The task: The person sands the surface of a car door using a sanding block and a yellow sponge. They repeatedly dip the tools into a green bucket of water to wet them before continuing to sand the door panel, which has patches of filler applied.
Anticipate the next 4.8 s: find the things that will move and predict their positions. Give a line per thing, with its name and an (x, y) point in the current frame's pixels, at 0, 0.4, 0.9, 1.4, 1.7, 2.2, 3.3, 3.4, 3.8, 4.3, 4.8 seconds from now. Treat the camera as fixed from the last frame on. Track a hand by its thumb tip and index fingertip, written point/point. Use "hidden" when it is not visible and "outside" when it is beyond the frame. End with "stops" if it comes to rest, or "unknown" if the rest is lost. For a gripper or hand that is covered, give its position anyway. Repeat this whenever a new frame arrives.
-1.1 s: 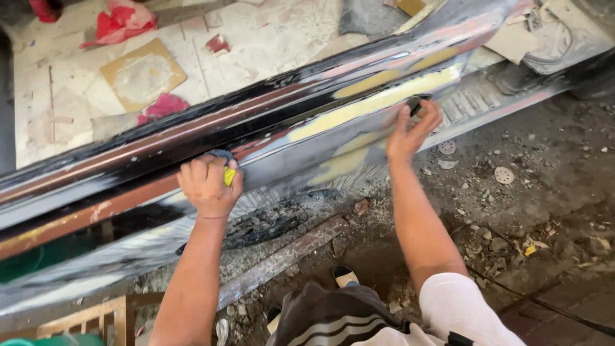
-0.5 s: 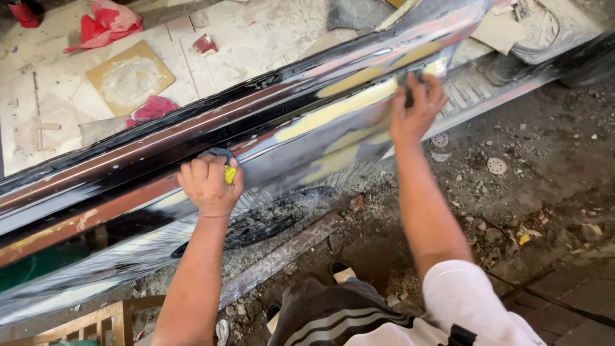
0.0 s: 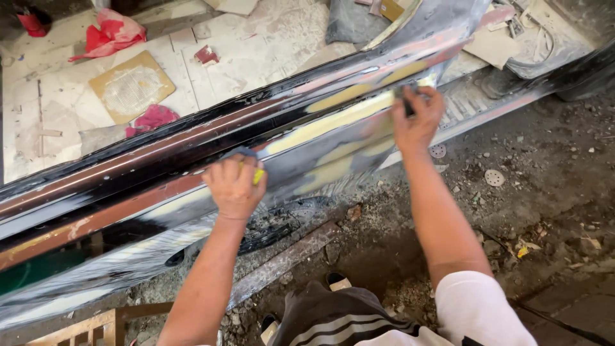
yellow and grey sponge cloth: (252, 167) (259, 167) (268, 166) (445, 51) (401, 63) (353, 82) (191, 156) (157, 169) (181, 196) (262, 166) (288, 150)
dark sanding block: (409, 101) (416, 99) (425, 96) (421, 115) (422, 99) (427, 96) (421, 98) (413, 101) (227, 178) (382, 112) (381, 124)
left hand: (261, 164)/(252, 158) (392, 119)/(395, 102) (277, 172)/(273, 163) (453, 83)/(467, 64) (400, 97)/(413, 75) (357, 105)/(368, 89) (211, 158)/(197, 144) (188, 167)/(162, 156) (196, 190)/(179, 184) (272, 170)/(262, 159) (300, 152)/(292, 144)
right hand: (397, 104)/(404, 90) (405, 104)/(415, 89) (410, 103)/(421, 88) (406, 106)/(420, 95) (409, 105)/(419, 92) (411, 102)/(422, 88) (408, 102)/(418, 88) (399, 107)/(410, 92) (230, 187)/(225, 171) (372, 113)/(376, 108) (366, 129)/(386, 120)

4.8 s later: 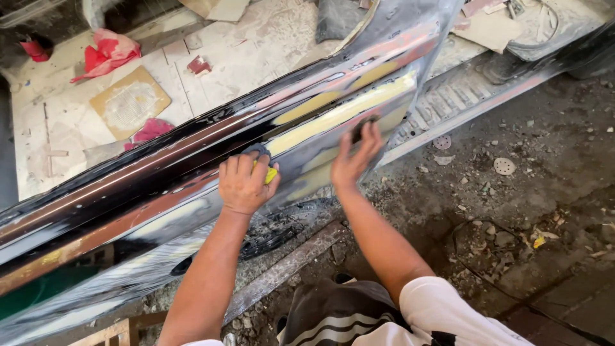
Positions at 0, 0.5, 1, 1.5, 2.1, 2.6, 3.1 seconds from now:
yellow and grey sponge cloth: (263, 164) (265, 167) (265, 168) (294, 241) (227, 296) (175, 337) (156, 343)
dark sanding block: (362, 130) (367, 129) (359, 134) (295, 205) (212, 269) (148, 317) (125, 329)
left hand: (276, 166)/(267, 159) (275, 169)/(266, 160) (278, 172)/(268, 163) (291, 212)/(298, 204) (223, 274)/(227, 286) (167, 313)/(178, 318) (144, 322)/(157, 325)
right hand: (347, 136)/(367, 125) (354, 138)/(368, 126) (357, 132)/(367, 131) (302, 203)/(304, 197) (199, 291)/(194, 273) (144, 341)/(131, 325) outside/(103, 337)

